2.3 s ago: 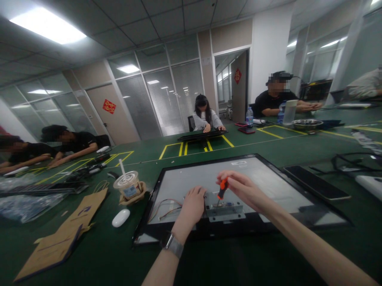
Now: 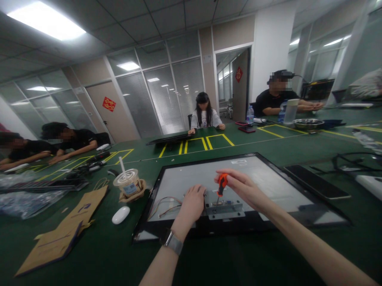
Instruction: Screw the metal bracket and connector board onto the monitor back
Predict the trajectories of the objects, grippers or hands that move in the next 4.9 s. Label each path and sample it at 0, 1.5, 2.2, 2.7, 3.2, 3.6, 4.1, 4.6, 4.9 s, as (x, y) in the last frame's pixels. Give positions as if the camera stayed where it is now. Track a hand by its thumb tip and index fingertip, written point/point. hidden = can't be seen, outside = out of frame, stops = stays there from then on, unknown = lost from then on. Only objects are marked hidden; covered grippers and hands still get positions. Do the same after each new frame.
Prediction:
right hand: (226, 177)/(216, 173) (225, 179)/(217, 179) (225, 175)/(217, 173) (224, 177)/(217, 174) (222, 180)/(217, 177) (224, 181)/(216, 178) (226, 178)/(216, 177) (226, 180)/(217, 176) (222, 184)/(223, 180)

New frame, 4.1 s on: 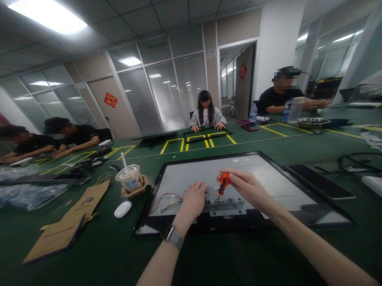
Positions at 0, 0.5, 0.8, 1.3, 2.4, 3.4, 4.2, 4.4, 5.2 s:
right hand: (228, 176)/(218, 174) (228, 177)/(219, 173) (224, 182)/(225, 178) (228, 177)/(221, 174) (228, 180)/(225, 182) (229, 173)/(222, 173) (228, 174)/(220, 168) (226, 177)/(222, 174) (225, 183)/(219, 174)

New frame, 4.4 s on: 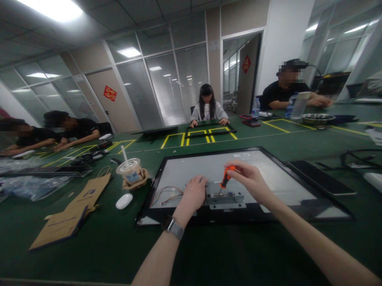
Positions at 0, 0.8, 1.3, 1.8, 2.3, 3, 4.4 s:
right hand: (227, 171)/(223, 168) (225, 177)/(220, 168) (222, 177)/(222, 169) (230, 168)/(219, 164) (229, 169)/(221, 167) (223, 175)/(223, 169) (230, 172)/(220, 160)

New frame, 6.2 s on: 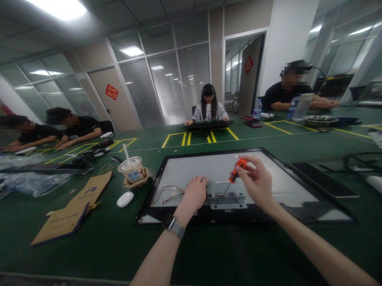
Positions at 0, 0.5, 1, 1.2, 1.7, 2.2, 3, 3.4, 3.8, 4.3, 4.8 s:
orange and black screwdriver: (233, 176) (240, 176) (241, 177) (241, 177) (239, 177) (246, 178) (248, 176) (247, 177) (247, 177) (250, 178) (250, 184)
right hand: (237, 167)/(238, 159) (237, 169)/(235, 163) (238, 169)/(236, 163) (237, 169)/(235, 164) (240, 162)/(234, 162) (241, 159)/(244, 171) (249, 155)/(249, 169) (243, 159)/(247, 172) (244, 156)/(245, 173) (246, 156)/(252, 171) (244, 166)/(250, 176)

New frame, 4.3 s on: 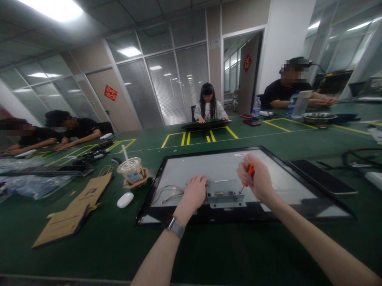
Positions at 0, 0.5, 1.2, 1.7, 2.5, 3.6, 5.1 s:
orange and black screwdriver: (248, 176) (247, 182) (243, 179) (242, 175) (239, 176) (240, 174) (247, 175)
right hand: (243, 155)/(249, 170) (241, 164)/(247, 175) (243, 158)/(239, 176) (246, 154)/(240, 163) (238, 158)/(240, 170) (241, 155)/(236, 171) (245, 152)/(244, 169)

